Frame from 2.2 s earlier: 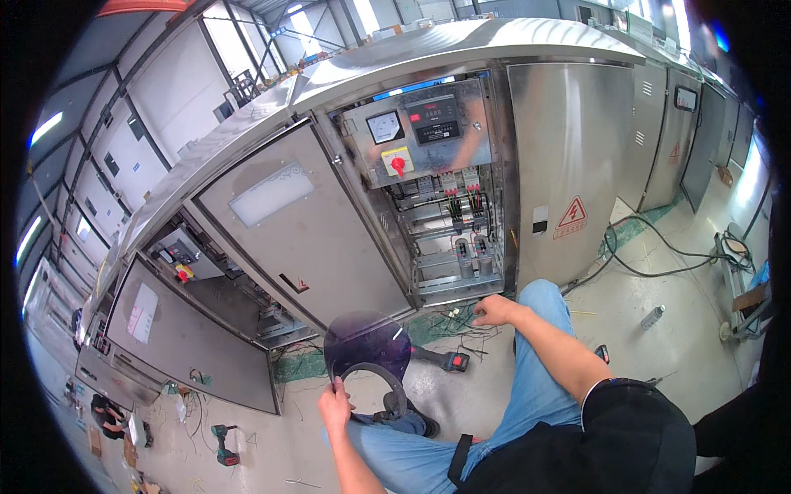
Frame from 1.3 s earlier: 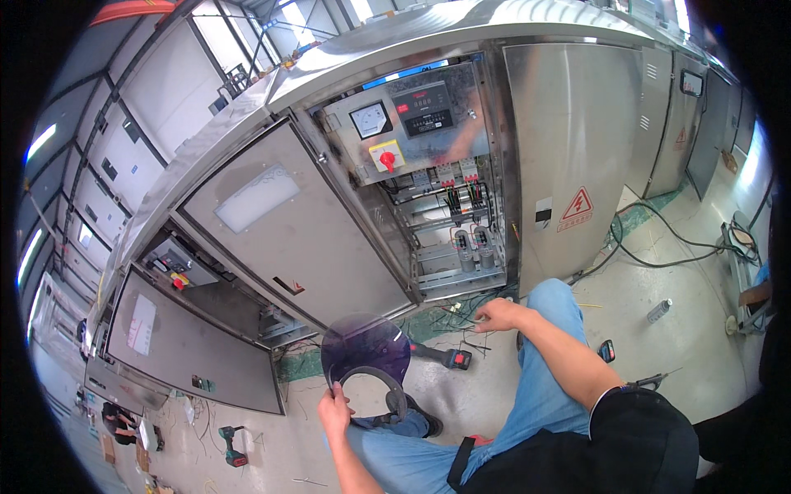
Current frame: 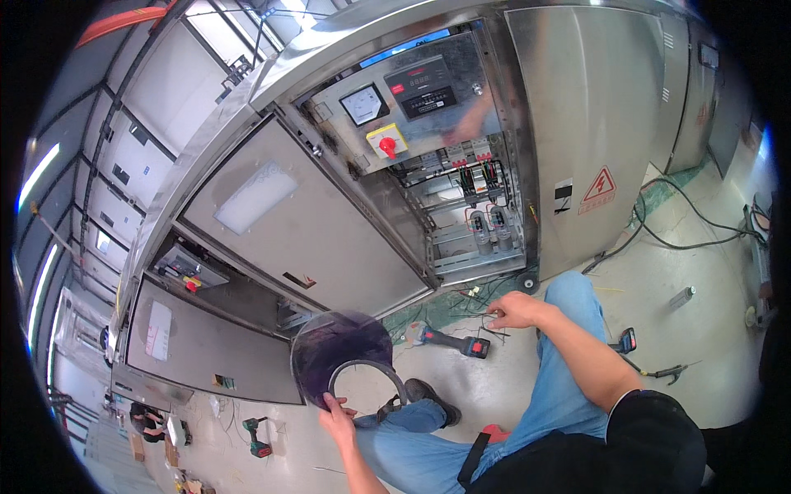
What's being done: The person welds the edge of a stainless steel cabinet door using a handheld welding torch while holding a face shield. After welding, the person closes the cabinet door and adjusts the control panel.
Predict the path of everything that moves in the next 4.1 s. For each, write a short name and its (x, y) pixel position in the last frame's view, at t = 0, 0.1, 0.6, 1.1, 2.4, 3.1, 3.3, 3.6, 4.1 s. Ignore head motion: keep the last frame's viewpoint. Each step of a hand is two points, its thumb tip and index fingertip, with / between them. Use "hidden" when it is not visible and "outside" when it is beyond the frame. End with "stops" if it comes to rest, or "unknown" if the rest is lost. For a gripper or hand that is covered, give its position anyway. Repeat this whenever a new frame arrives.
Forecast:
purple tinted face shield: (342, 361) (333, 364) (320, 369) (323, 362) (327, 356) (384, 328) (373, 340) (305, 333) (260, 319)
hinged steel control panel door: (405, 104) (405, 104) (411, 106) (421, 118) (427, 110) (404, 152) stops
left hand: (325, 393)/(341, 400) (318, 399)/(336, 404) (314, 399)/(333, 401) (318, 391)/(337, 393) (316, 391)/(334, 393) (355, 359)/(362, 374) (348, 361)/(359, 377) (292, 359)/(313, 373) (262, 339)/(269, 350)
right hand: (490, 327)/(489, 309) (485, 313)/(482, 297) (471, 129)/(465, 130) (474, 166)/(468, 166) (482, 187)/(482, 181) (503, 331)/(507, 319) (503, 336)/(509, 327) (520, 319)/(534, 317) outside

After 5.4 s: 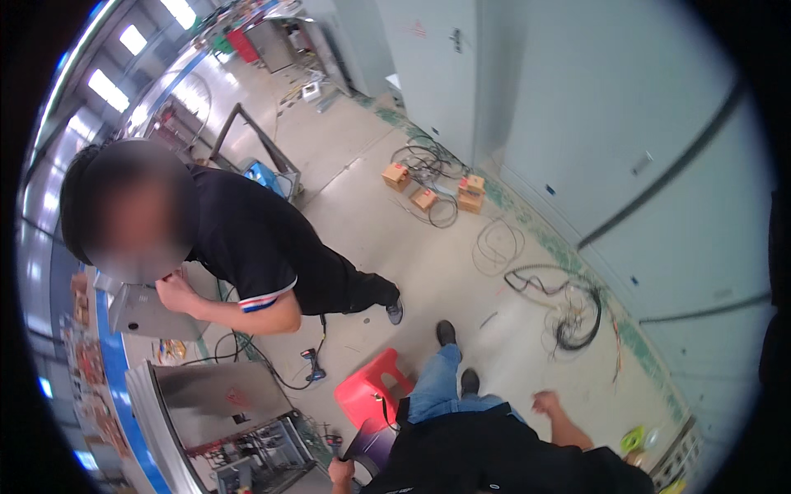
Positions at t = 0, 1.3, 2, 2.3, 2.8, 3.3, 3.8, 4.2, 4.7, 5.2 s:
purple tinted face shield: (370, 451) (364, 296) (189, 192) (194, 186) (197, 191) (198, 189) (198, 188) (199, 192) (200, 191) (202, 178)
left hand: (354, 457)/(344, 460) (374, 299)/(381, 300) (201, 183)/(206, 180) (204, 175)/(211, 176) (208, 177)/(219, 183) (208, 174)/(216, 183) (209, 173)/(215, 181) (209, 176)/(215, 184) (210, 175)/(218, 182) (209, 165)/(216, 169)
right hand: (535, 396)/(535, 398) (413, 137)/(418, 140) (324, 115)/(330, 117) (292, 110)/(298, 112) (270, 158)/(275, 158) (264, 171)/(270, 171) (264, 169)/(270, 170) (265, 169)/(269, 169) (263, 169)/(267, 170) (269, 188)/(267, 195)

